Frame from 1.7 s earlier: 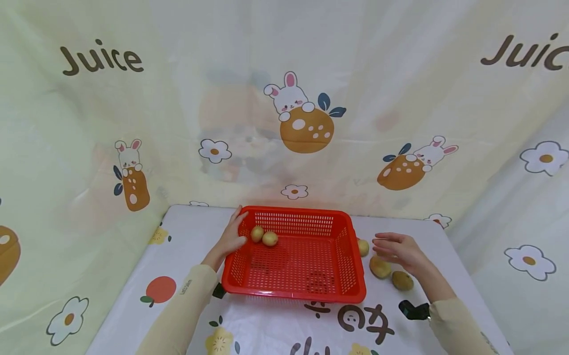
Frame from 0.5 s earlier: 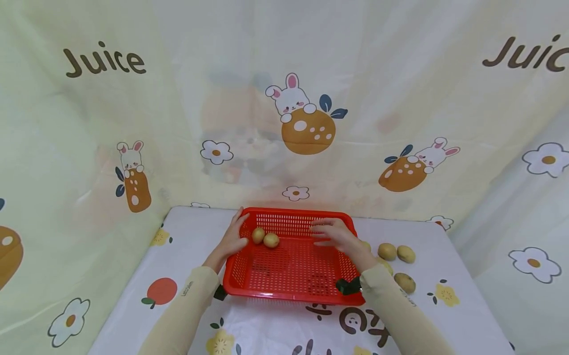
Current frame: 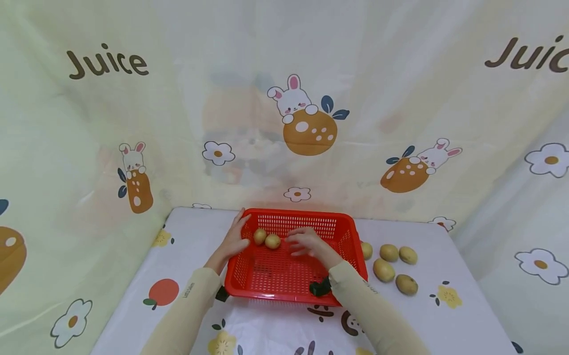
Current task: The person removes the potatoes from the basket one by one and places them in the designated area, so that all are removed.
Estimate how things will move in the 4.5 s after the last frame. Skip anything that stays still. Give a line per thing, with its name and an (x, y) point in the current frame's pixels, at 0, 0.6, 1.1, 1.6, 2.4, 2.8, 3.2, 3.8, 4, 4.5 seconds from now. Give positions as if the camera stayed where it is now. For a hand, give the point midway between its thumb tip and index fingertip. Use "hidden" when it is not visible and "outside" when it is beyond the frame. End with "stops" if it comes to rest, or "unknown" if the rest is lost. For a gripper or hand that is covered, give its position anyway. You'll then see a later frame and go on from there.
small yellow potato: (273, 242) (273, 242) (272, 241) (271, 242) (269, 244) (276, 240) (290, 234) (326, 235) (337, 236) (371, 245)
right hand: (296, 235) (287, 238) (285, 232) (284, 234) (281, 235) (288, 232) (303, 226) (337, 227) (348, 228) (383, 237)

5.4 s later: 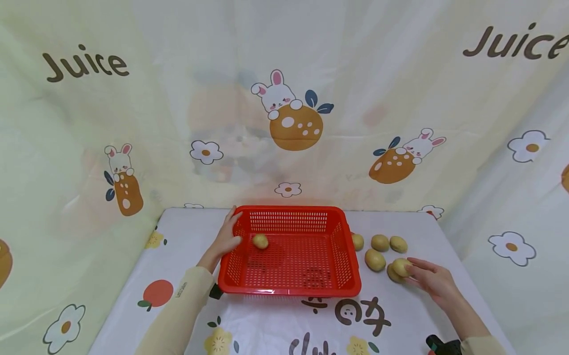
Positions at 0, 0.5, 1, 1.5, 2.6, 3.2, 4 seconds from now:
small yellow potato: (402, 267) (411, 270) (417, 275) (417, 278) hidden (421, 283) (421, 283)
right hand: (409, 259) (422, 265) (428, 266) (425, 270) (391, 237) (345, 219) (291, 225)

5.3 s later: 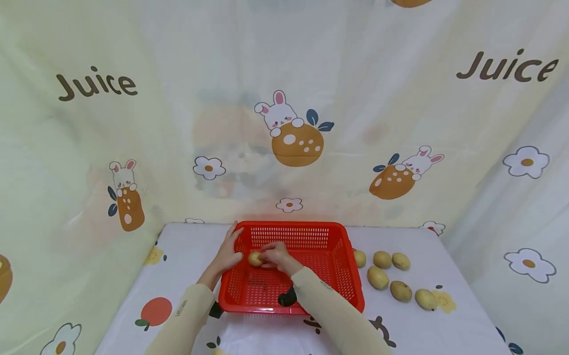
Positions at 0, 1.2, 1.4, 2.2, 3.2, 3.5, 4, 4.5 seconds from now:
small yellow potato: (255, 258) (291, 240) (305, 236) (395, 269) (400, 311) stops
right hand: (270, 251) (304, 234) (319, 230) (406, 264) (413, 303) stops

